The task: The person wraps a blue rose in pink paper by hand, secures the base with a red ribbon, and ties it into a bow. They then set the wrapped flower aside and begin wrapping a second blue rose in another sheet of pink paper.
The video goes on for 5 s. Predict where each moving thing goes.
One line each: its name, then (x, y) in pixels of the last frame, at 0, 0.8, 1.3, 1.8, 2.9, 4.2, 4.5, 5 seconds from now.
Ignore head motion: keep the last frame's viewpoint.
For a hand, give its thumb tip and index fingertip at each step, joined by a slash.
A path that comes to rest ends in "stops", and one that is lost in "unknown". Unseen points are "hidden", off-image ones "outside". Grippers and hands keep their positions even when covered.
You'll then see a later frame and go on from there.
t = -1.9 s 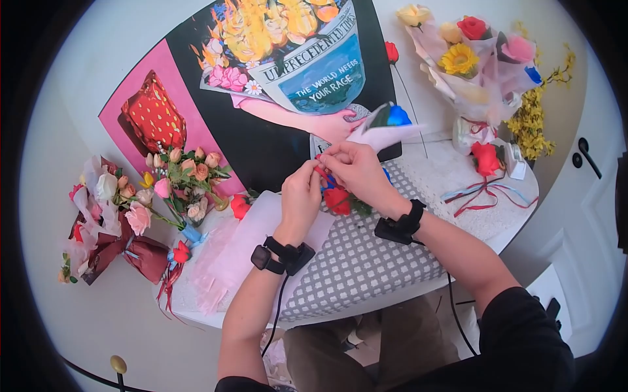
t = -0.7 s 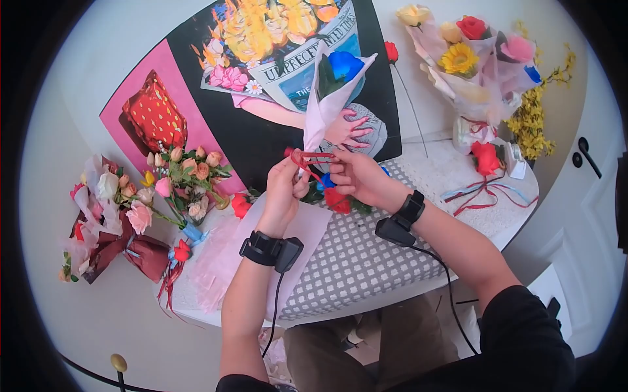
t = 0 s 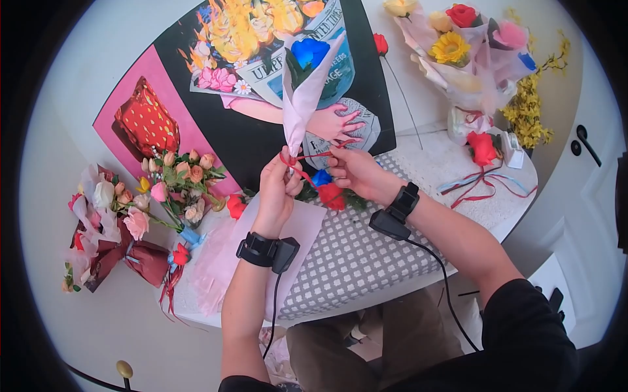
blue rose wrapped in pink paper: (301, 95) (330, 98) (286, 93) (325, 103) (321, 99) (345, 114) (336, 109) (321, 107)
red ribbon: (296, 162) (296, 181) (281, 170) (298, 177) (297, 172) (313, 173) stops
left hand: (283, 150)/(298, 149) (303, 163)/(306, 166) (276, 153)/(283, 157) (302, 160)/(308, 166) (301, 155)/(314, 166) (312, 159)/(323, 169) (306, 160)/(316, 170) (304, 156)/(314, 169)
right hand: (333, 147)/(333, 155) (324, 147)/(315, 158) (325, 149)/(320, 158) (327, 155)/(325, 162) (331, 148)/(326, 155) (333, 145)/(328, 153) (336, 142)/(330, 151) (338, 141)/(333, 150)

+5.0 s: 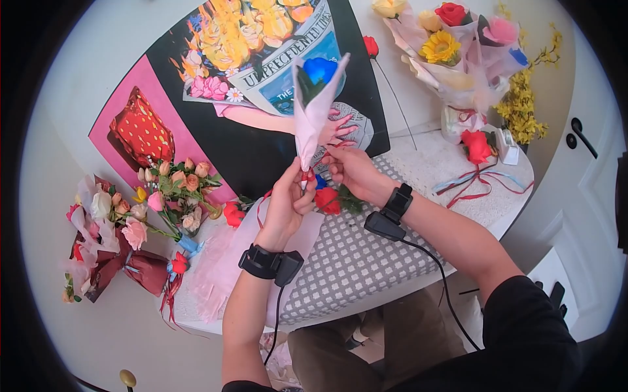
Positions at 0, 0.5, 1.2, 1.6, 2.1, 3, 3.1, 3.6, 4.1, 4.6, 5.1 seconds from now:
blue rose wrapped in pink paper: (312, 113) (281, 107) (291, 105) (263, 103) (305, 98) (319, 112) (318, 113) (321, 113) (317, 109) (308, 106) (310, 110)
red ribbon: (306, 176) (297, 169) (287, 167) (271, 167) (288, 174) (300, 175) (299, 176) (303, 174) (294, 177) (290, 185) (291, 180)
left hand: (297, 162)/(307, 174) (309, 171)/(302, 171) (275, 157)/(293, 164) (253, 154)/(272, 159) (272, 155)/(290, 166) (290, 160)/(305, 167) (289, 161)/(302, 169) (292, 161)/(304, 173) (285, 161)/(295, 153) (287, 163)/(296, 156) (290, 165)/(300, 161)
right hand: (331, 145)/(326, 155) (330, 145)/(326, 156) (331, 147)/(328, 159) (316, 166)/(320, 176) (316, 171)/(323, 184) (318, 155)/(320, 172) (311, 160)/(313, 173) (307, 169)/(305, 172) (308, 168)/(304, 175) stops

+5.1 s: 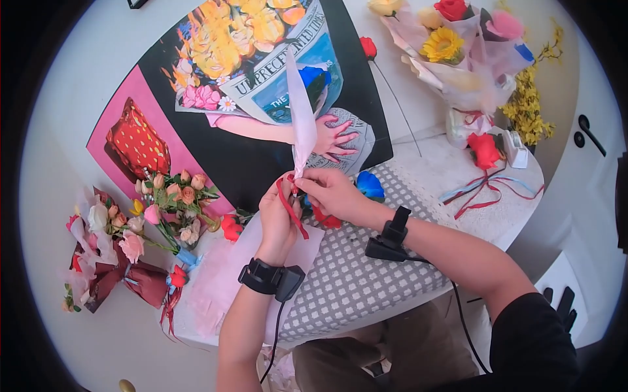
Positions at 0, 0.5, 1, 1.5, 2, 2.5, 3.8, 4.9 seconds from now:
blue rose wrapped in pink paper: (305, 118) (312, 117) (314, 121) (310, 123) (314, 124) (304, 126) (298, 123) (318, 121)
left hand: (285, 177)/(296, 173) (286, 172)/(298, 171) (282, 172)/(297, 174) (289, 180)/(300, 177) (291, 181)/(297, 175) (292, 183)/(297, 176) (290, 184)/(294, 173) (299, 185)/(303, 177)
right hand: (299, 180)/(296, 189) (307, 174)/(303, 183) (305, 180)/(305, 192) (299, 184)/(296, 192) (301, 184)/(300, 193) (303, 184)/(313, 186) stops

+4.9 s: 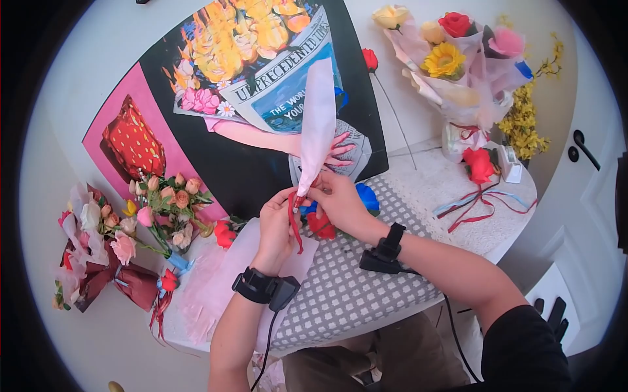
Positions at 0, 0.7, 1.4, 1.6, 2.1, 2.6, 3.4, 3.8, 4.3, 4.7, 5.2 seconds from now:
blue rose wrapped in pink paper: (317, 131) (325, 130) (337, 122) (331, 129) (317, 126) (313, 124) (353, 138) (323, 135) (301, 129) (312, 130) (312, 118)
red ribbon: (293, 206) (294, 205) (302, 210) (302, 208) (297, 208) (296, 206) (304, 196) (291, 204) (279, 202) (284, 197) (286, 193)
left hand: (295, 195)/(300, 187) (296, 192)/(305, 197) (307, 200)/(316, 202) (304, 199)/(313, 199) (299, 200)/(309, 189) (295, 195)/(307, 190) (299, 201)/(308, 194) (287, 189)/(298, 187) (275, 185)/(288, 183) (280, 185)/(293, 189) (288, 187)/(294, 184)
right hand: (307, 188)/(307, 193) (314, 179)/(316, 183) (312, 190)/(304, 190) (310, 191)/(308, 194) (307, 188)/(316, 195) (307, 190)/(315, 196) (304, 194)/(304, 193) (294, 202)/(297, 203) (288, 208)/(293, 215) (297, 194)/(301, 203) (298, 196)/(301, 203)

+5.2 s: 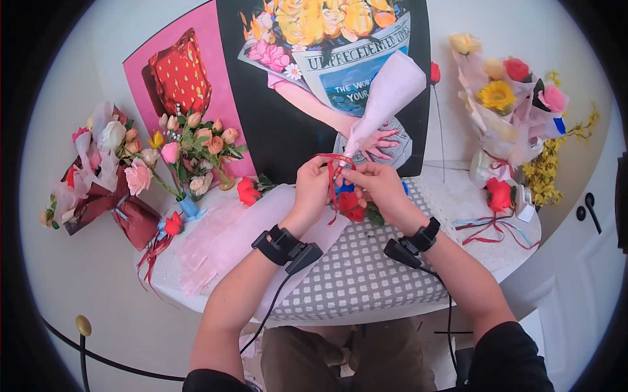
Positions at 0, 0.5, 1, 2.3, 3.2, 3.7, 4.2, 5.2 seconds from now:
blue rose wrapped in pink paper: (380, 106) (379, 110) (389, 113) (364, 99) (394, 115) (392, 130) (399, 132) (425, 144)
red ribbon: (335, 166) (336, 173) (340, 174) (331, 168) (336, 174) (333, 177) (337, 176) (359, 164)
left hand: (338, 160)/(343, 159) (337, 157)/(343, 158) (339, 155)/(349, 162) (328, 159)/(335, 159) (341, 160)/(337, 166) (340, 158)/(336, 169) (343, 164)/(334, 170) (355, 172)/(354, 169)
right hand: (346, 171)/(346, 179) (354, 166)/(352, 167) (357, 165)/(354, 165) (370, 151)/(366, 165) (349, 163)/(348, 170) (351, 169)/(352, 183) (359, 156)/(355, 171) (379, 145)/(370, 155)

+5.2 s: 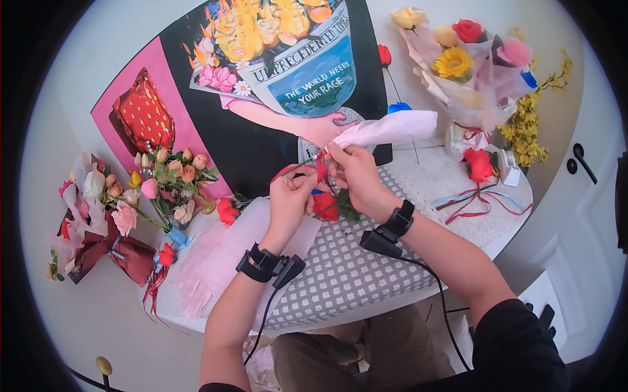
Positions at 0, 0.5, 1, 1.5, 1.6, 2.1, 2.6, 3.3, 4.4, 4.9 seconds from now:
blue rose wrapped in pink paper: (381, 130) (385, 123) (378, 116) (361, 116) (360, 117) (351, 124) (346, 126) (358, 123) (343, 133) (350, 134)
red ribbon: (318, 166) (323, 165) (325, 170) (310, 168) (309, 175) (301, 179) (300, 187) (311, 177) (305, 187) (301, 177)
left hand: (315, 175)/(315, 171) (317, 176)/(324, 173) (315, 178)/(322, 176) (303, 166)/(310, 168) (301, 165)/(306, 167) (289, 165)/(297, 162) (294, 177)/(302, 178) (315, 185)/(311, 173) (302, 166)/(306, 175) (290, 159)/(296, 164)
right hand: (333, 143)/(327, 154) (332, 142)/(328, 152) (328, 152)/(324, 160) (317, 160)/(316, 165) (316, 161)/(315, 166) (310, 170)/(310, 178) (309, 169)/(311, 179) (318, 160)/(323, 171) (311, 179)/(319, 189) (311, 170)/(318, 182)

